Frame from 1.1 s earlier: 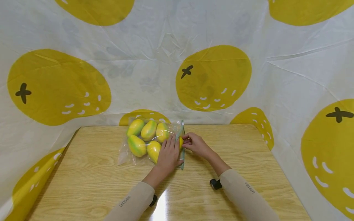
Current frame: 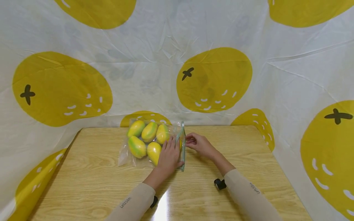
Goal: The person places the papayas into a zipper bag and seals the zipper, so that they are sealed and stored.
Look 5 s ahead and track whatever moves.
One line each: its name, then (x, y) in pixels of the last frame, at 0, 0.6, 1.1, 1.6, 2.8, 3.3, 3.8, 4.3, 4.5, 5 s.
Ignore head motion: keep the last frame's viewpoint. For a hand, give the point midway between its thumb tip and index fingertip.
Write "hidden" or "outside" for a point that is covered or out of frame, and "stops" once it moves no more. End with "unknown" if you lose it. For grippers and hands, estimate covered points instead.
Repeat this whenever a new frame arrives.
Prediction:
left hand: (185, 151) (185, 151) (185, 151) (185, 152) (186, 148) (177, 133) (176, 122) (182, 119) stops
right hand: (189, 142) (191, 129) (187, 126) (186, 127) (186, 125) stops

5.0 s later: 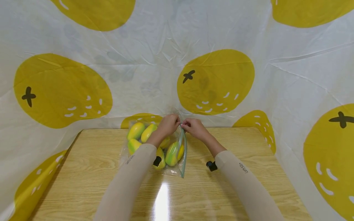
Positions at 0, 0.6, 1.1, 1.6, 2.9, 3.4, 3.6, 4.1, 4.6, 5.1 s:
left hand: (183, 123) (181, 121) (179, 120) (177, 117) (176, 114) (178, 114) (180, 115) (180, 118) (177, 123) (168, 129)
right hand: (184, 127) (184, 128) (185, 135) (188, 143) (200, 165) (200, 169) (200, 170) (200, 163) (203, 150) (199, 137)

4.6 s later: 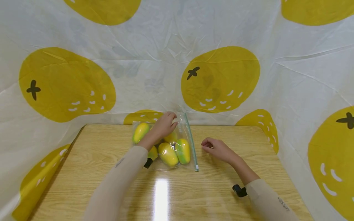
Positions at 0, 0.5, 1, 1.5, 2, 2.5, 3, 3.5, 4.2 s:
clear zipper bag of papayas: (163, 144) (163, 143) (163, 143) (163, 144) (163, 144) (164, 144) (168, 144) (179, 146) (186, 145)
yellow-green papaya: (183, 151) (183, 151) (183, 151) (183, 151) (183, 151) (182, 151) (187, 152) (199, 155) (206, 153)
left hand: (180, 120) (171, 126) (153, 130) (136, 133) (132, 137) (137, 139) (144, 140) (156, 140) (164, 138)
right hand: (206, 148) (202, 135) (194, 135) (193, 137) (194, 137) (195, 138) (199, 139) (208, 140) (216, 138)

